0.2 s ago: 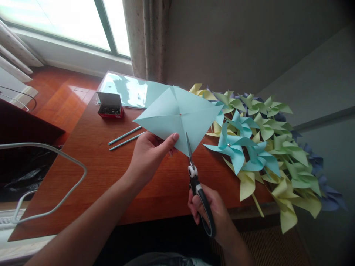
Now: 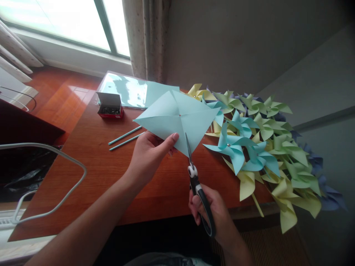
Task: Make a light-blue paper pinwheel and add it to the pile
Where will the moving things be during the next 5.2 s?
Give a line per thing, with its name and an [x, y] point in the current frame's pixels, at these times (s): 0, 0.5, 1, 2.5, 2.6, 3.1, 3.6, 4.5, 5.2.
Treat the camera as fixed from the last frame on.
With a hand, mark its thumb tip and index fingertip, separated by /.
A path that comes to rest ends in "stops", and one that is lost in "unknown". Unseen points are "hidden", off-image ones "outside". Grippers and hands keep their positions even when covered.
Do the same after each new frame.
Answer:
light-blue paper square with diagonal cuts: [180, 115] [180, 115] [184, 118] [188, 121] [188, 121] [188, 119] [188, 120] [195, 129] [195, 127]
black-handled scissors: [193, 174] [194, 175] [195, 174] [194, 170] [194, 170] [194, 169] [194, 169] [200, 166] [199, 165]
left hand: [178, 136]/[174, 144] [178, 136]/[174, 144] [184, 140]/[177, 146] [187, 142]/[179, 147] [187, 142]/[179, 147] [186, 141]/[178, 147] [186, 142]/[178, 148] [192, 151]/[184, 155] [191, 150]/[182, 154]
right hand: [191, 193]/[190, 204] [194, 198]/[191, 207] [194, 194]/[190, 201] [192, 189]/[190, 199] [192, 189]/[190, 199] [192, 188]/[191, 199] [192, 191]/[191, 200] [199, 185]/[192, 195] [196, 184]/[189, 193]

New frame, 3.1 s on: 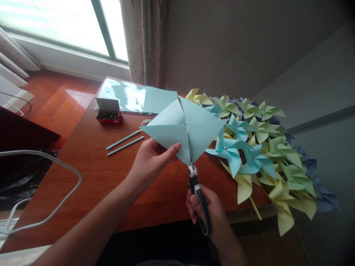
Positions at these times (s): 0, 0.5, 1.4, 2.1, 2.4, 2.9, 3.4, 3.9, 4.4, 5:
light-blue paper square with diagonal cuts: [185, 124] [185, 125] [193, 134] [193, 132] [193, 132] [193, 132] [192, 132] [192, 131] [159, 120] [163, 124]
black-handled scissors: [192, 173] [193, 174] [198, 170] [197, 169] [197, 169] [197, 168] [197, 168] [196, 172] [201, 172] [195, 157]
left hand: [184, 146]/[176, 152] [184, 147]/[176, 153] [190, 156]/[182, 160] [189, 155]/[181, 158] [189, 155]/[181, 157] [189, 154]/[182, 157] [188, 154]/[182, 156] [189, 153]/[179, 157] [157, 126]/[151, 131] [160, 128]/[156, 133]
right hand: [190, 193]/[189, 203] [190, 195]/[190, 204] [197, 189]/[190, 199] [194, 188]/[187, 198] [194, 188]/[187, 198] [192, 188]/[186, 197] [193, 187]/[186, 197] [197, 196]/[186, 201] [195, 193]/[198, 193] [202, 173]/[206, 166]

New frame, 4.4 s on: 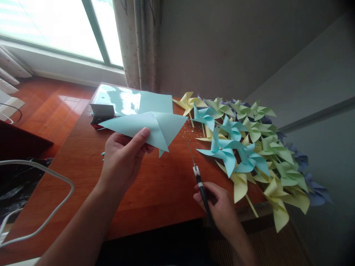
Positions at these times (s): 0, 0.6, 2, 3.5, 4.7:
light-blue paper square with diagonal cuts: [153, 124] [157, 128] [168, 164] [168, 172] [166, 173]
black-handled scissors: [197, 173] [192, 159] [194, 164] stops
left hand: [152, 130]/[146, 135] [154, 132]/[150, 137] [142, 161]/[124, 170] [183, 149]/[182, 150] [184, 147]/[181, 149]
right hand: [192, 194]/[195, 195] [198, 174]/[202, 167] [187, 154]/[186, 149] [185, 146]/[180, 146] [183, 149]/[179, 148]

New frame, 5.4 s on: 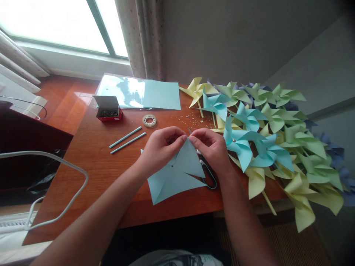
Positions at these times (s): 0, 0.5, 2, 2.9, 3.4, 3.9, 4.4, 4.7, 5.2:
left hand: [191, 139]/[190, 142] [191, 140]/[189, 142] [186, 141]/[188, 143] [184, 141]/[187, 142] [184, 140]/[186, 142] [187, 140]/[186, 141] [183, 142]/[186, 143] [183, 141]/[187, 143] [186, 139]/[186, 139]

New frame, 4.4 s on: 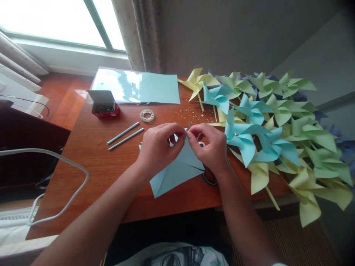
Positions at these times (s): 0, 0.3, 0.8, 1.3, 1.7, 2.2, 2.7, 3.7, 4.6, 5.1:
black-handled scissors: [201, 146] [201, 146] [201, 146] [201, 146] [201, 146] [201, 146] [201, 146] [201, 146] [201, 148] [208, 150]
left hand: [181, 137]/[185, 138] [181, 136]/[185, 138] [184, 134]/[184, 134] [183, 132]/[183, 133] [183, 132]/[185, 132] [183, 132]/[185, 133] [185, 133]/[187, 136] [189, 136]/[188, 138] [187, 134]/[187, 137] [186, 133]/[185, 136]
right hand: [190, 133]/[188, 136] [191, 133]/[189, 137] [189, 133]/[187, 134] [188, 135]/[182, 131] [189, 135]/[182, 132] [189, 134]/[182, 131] [195, 129]/[191, 129] [190, 133]/[189, 134] [215, 164]/[217, 156] [211, 169]/[216, 167]

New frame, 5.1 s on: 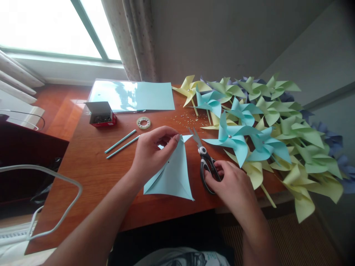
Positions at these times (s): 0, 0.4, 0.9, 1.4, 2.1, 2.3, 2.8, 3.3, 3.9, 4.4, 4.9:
black-handled scissors: [203, 153] [215, 155] [206, 150] [202, 153] [202, 154] [203, 154] [203, 154] [203, 154] [207, 150] [205, 147] [202, 140]
left hand: [180, 138]/[179, 141] [180, 140]/[179, 142] [185, 144]/[185, 146] [182, 145]/[187, 144] [181, 146]/[188, 146] [181, 147]/[190, 146] [181, 146]/[190, 148] [181, 147]/[190, 148] [187, 146]/[189, 147] [187, 143]/[185, 144] [189, 145]/[188, 144]
right hand: [207, 171]/[212, 169] [207, 176]/[213, 167] [201, 167]/[210, 155] [207, 166]/[212, 156] [209, 168]/[213, 156] [209, 169]/[214, 157] [210, 168]/[215, 156] [211, 168]/[214, 157] [206, 167]/[213, 158] [204, 163]/[205, 163] [189, 163]/[200, 152]

